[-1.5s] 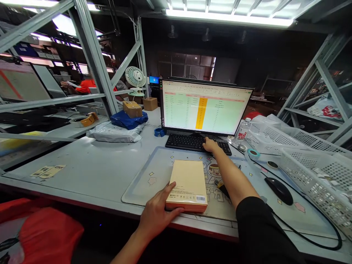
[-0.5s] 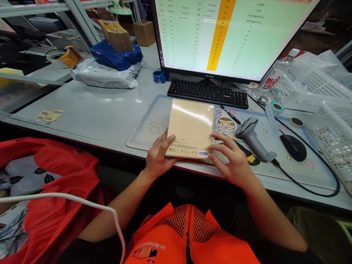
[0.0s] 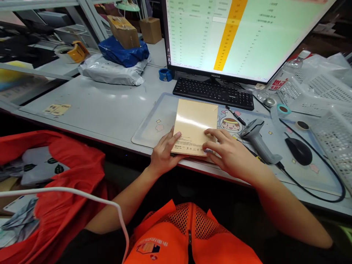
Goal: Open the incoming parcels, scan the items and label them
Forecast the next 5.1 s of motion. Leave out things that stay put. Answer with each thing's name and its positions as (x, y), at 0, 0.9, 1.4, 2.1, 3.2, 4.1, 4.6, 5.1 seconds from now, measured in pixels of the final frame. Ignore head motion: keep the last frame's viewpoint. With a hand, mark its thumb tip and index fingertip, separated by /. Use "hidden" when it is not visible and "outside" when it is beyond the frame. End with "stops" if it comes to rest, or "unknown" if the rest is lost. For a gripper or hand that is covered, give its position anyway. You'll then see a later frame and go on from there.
right hand: (208, 151)/(205, 151) (207, 149)/(206, 149) (208, 149)/(206, 149) (205, 152)/(207, 155) (201, 153)/(206, 154) (209, 154)/(204, 153) (211, 154)/(206, 154) (214, 154)/(207, 153)

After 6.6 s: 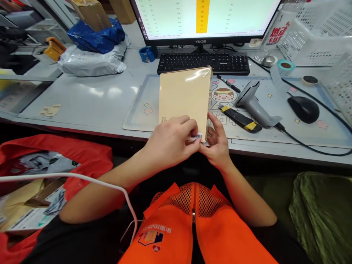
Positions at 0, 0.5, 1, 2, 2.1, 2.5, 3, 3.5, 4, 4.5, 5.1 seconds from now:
left hand: (196, 138)/(192, 137) (193, 141)/(193, 140) (193, 142)/(194, 141) (194, 142)/(194, 141) (195, 143)/(194, 142) (193, 141)/(193, 141) (194, 143)/(194, 142) (195, 143)/(195, 145) stops

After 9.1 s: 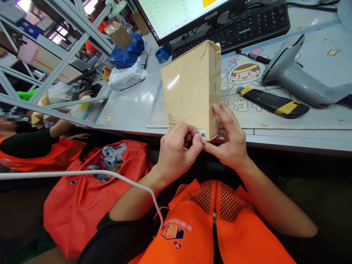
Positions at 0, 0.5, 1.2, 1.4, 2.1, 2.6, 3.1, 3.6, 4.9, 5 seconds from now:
left hand: (195, 135)/(195, 140) (193, 133)/(192, 140) (195, 132)/(194, 136) (196, 132)/(195, 135) (195, 129)/(193, 135) (191, 129)/(192, 128) (207, 120)/(204, 120) stops
right hand: (200, 141)/(214, 105) (200, 142)/(214, 104) (201, 138)/(219, 101) (199, 139)/(220, 99) (200, 139)/(220, 100) (201, 136)/(218, 100) (201, 138)/(214, 102) stops

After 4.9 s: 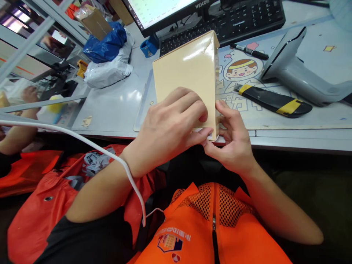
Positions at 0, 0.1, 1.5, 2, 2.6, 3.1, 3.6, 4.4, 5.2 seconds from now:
cream shrink-wrapped product box: (186, 87) (186, 87) (188, 88) (192, 91) (199, 93) (199, 92) (199, 92) (195, 95) (197, 98)
left hand: (211, 124)/(201, 124) (210, 124)/(201, 124) (209, 124)/(199, 122) (207, 121)/(198, 122) (200, 121)/(198, 123) (198, 119)/(197, 125) (199, 120)/(197, 123) (199, 121)/(198, 122) (167, 124)/(166, 123)
right hand: (198, 143)/(214, 103) (198, 144)/(214, 103) (198, 145)/(214, 104) (199, 141)/(215, 103) (198, 137)/(215, 102) (198, 137)/(215, 104) (196, 137)/(215, 103) (199, 136)/(216, 103) (200, 138)/(215, 104)

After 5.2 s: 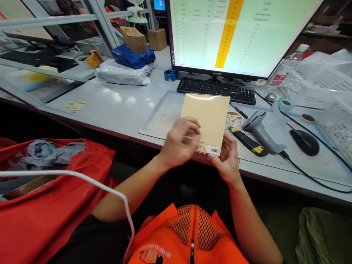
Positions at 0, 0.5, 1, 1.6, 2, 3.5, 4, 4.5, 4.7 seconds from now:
cream shrink-wrapped product box: (203, 125) (202, 123) (199, 122) (199, 122) (199, 122) (206, 138) stops
left hand: (194, 135)/(195, 135) (172, 136)/(172, 136) (184, 143)/(184, 138) (190, 143)/(187, 135) (190, 143)/(187, 134) (191, 92)/(186, 84) (196, 93)/(191, 84) stops
right hand: (208, 152)/(221, 133) (208, 152)/(221, 132) (208, 153)/(221, 132) (207, 153)/(221, 132) (207, 153)/(220, 130) (291, 141)/(297, 132) (291, 141)/(296, 132) (291, 142)/(297, 128) (290, 142)/(293, 133)

